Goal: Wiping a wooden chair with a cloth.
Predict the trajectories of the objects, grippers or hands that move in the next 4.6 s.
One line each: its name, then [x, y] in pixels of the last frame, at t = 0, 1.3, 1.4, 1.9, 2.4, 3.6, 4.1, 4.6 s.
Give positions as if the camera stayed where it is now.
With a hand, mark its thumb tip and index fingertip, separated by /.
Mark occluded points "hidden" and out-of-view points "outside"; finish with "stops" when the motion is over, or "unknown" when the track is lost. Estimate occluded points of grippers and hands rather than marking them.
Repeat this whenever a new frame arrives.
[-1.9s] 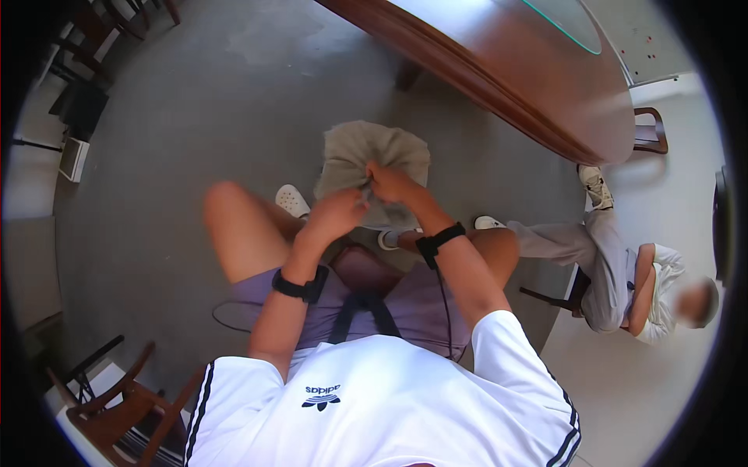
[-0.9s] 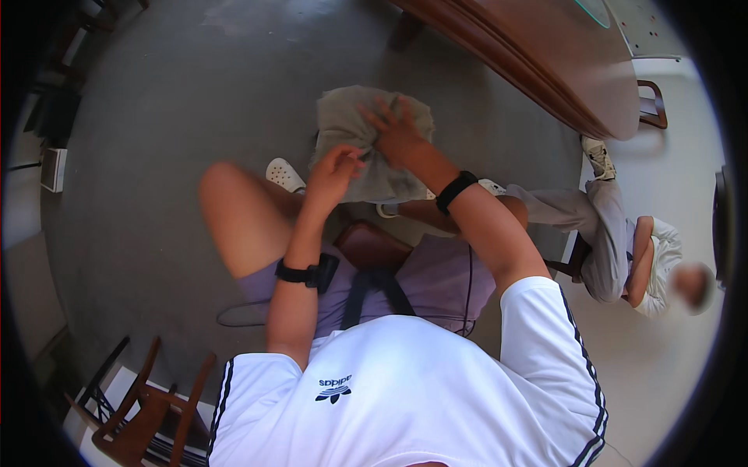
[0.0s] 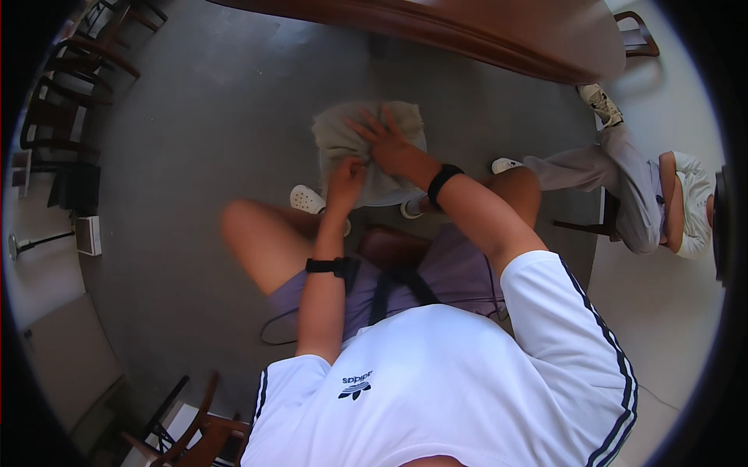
grey cloth: [365, 147] [356, 147] [352, 147] [355, 151] [341, 146] [332, 143] [345, 154] [341, 160]
left hand: [363, 168]/[360, 160] [330, 169]/[328, 165] [326, 169]/[324, 168] [320, 177]/[314, 176] [320, 180]/[314, 181] [311, 167]/[311, 158] [322, 183]/[316, 174] [316, 188]/[310, 182]
right hand: [375, 154]/[366, 146] [415, 134]/[402, 127] [410, 132]/[396, 127] [413, 133]/[398, 125] [372, 166]/[365, 152] [351, 153]/[345, 146] [372, 161]/[368, 151] [364, 159]/[361, 148]

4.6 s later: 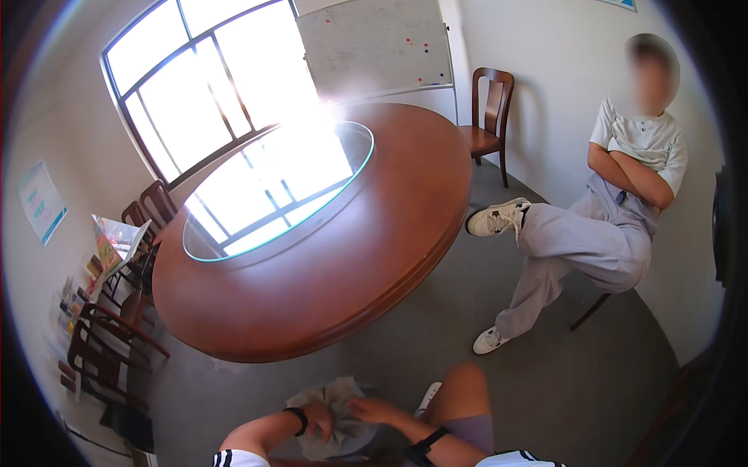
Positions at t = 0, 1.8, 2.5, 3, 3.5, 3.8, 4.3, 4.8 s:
grey cloth: [334, 417] [337, 399] [343, 404] stops
left hand: [323, 441]/[320, 437] [344, 420]/[341, 414] [349, 425]/[344, 426] [349, 427]/[346, 426] [358, 422]/[352, 415] [354, 422]/[350, 416] [340, 438]/[325, 418] [330, 440]/[313, 427]
right hand: [349, 411]/[346, 403] [367, 420]/[366, 412] [369, 425]/[378, 407] [368, 433]/[373, 422] [381, 422]/[375, 412] [380, 422]/[373, 409] [386, 426]/[371, 410] [392, 404]/[385, 397]

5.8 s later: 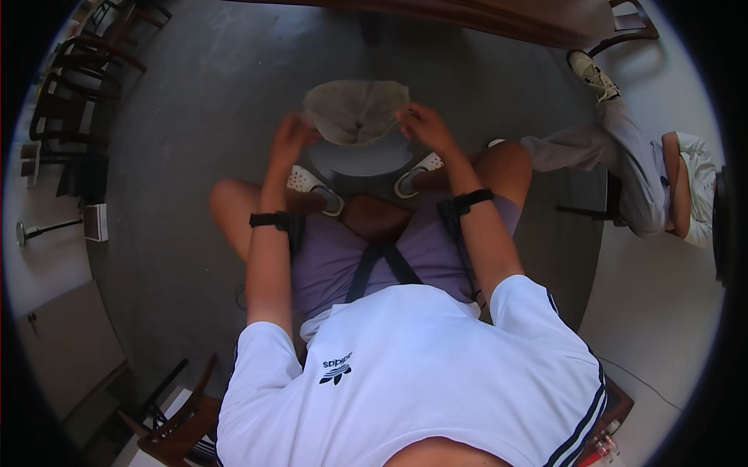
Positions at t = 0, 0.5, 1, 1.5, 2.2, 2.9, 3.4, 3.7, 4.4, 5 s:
grey cloth: [356, 111] [343, 109] [353, 105] [351, 105] [351, 104] [356, 106] [362, 141] [370, 157] [354, 132] [357, 131]
left hand: [310, 122]/[302, 115] [324, 120]/[312, 101] [350, 129]/[347, 106] [342, 122]/[344, 106] [336, 105]/[327, 97] [341, 116]/[339, 103] [330, 146]/[324, 127] [323, 90]/[318, 83] [346, 125]/[340, 103] [346, 115]/[341, 92]
right hand: [399, 119]/[398, 114] [360, 121]/[358, 91] [357, 133]/[352, 104] [360, 123]/[353, 104] [369, 109]/[362, 95] [373, 122]/[368, 105] [413, 145]/[412, 131] [386, 94]/[384, 79] [362, 120]/[362, 99] [365, 103]/[367, 78]

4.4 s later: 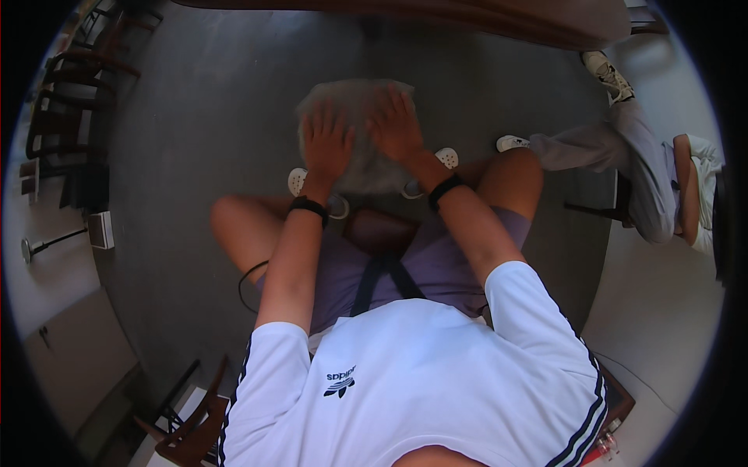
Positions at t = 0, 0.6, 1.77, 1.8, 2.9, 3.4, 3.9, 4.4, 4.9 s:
left hand: [351, 127]/[343, 104] [350, 116]/[344, 92] [343, 97]/[333, 77] [342, 98]/[331, 78] [350, 118]/[338, 93] [356, 131]/[343, 104] unknown
right hand: [368, 121]/[367, 98] [370, 102]/[372, 76] [363, 80]/[373, 74] [362, 81]/[373, 74] [370, 111]/[376, 86] [360, 137]/[371, 96] [360, 147]/[371, 101] unknown

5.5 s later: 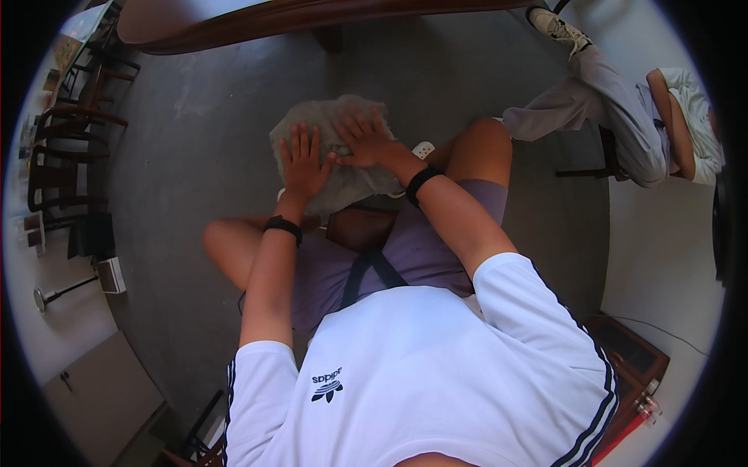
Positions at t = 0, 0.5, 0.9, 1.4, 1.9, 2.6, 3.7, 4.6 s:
grey cloth: hidden [336, 154] [336, 153] [336, 153] [336, 153] [334, 152] [348, 186] [356, 181]

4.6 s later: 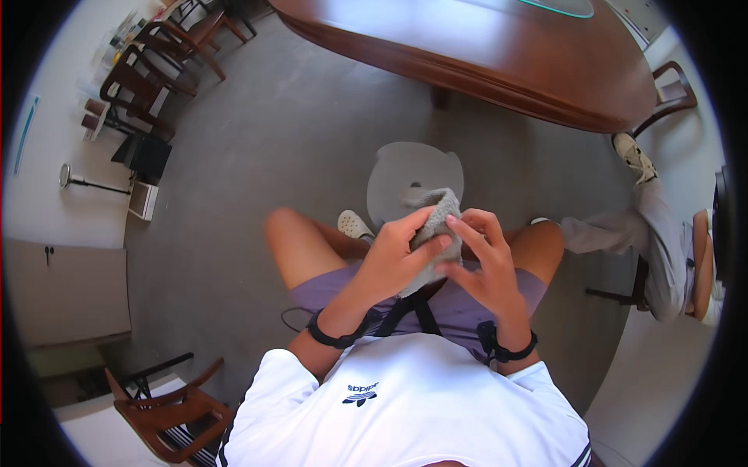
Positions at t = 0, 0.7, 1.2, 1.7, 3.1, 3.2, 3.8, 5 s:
grey cloth: [435, 233] [454, 205] [462, 183] [481, 115] [510, 192] [506, 195] [443, 244] [593, 195]
left hand: [447, 242]/[446, 212] [453, 246]/[453, 187] [426, 137]/[430, 128] [456, 107]/[444, 114] [499, 175]/[488, 189] [493, 180]/[482, 196] [419, 249]/[406, 251] [344, 196]/[350, 191]
right hand: [442, 266]/[449, 221] [455, 238]/[455, 221] [496, 146]/[499, 149] [503, 120]/[509, 138] [540, 177]/[529, 185] [536, 184]/[525, 193] [490, 235]/[491, 227] [570, 224]/[556, 251]

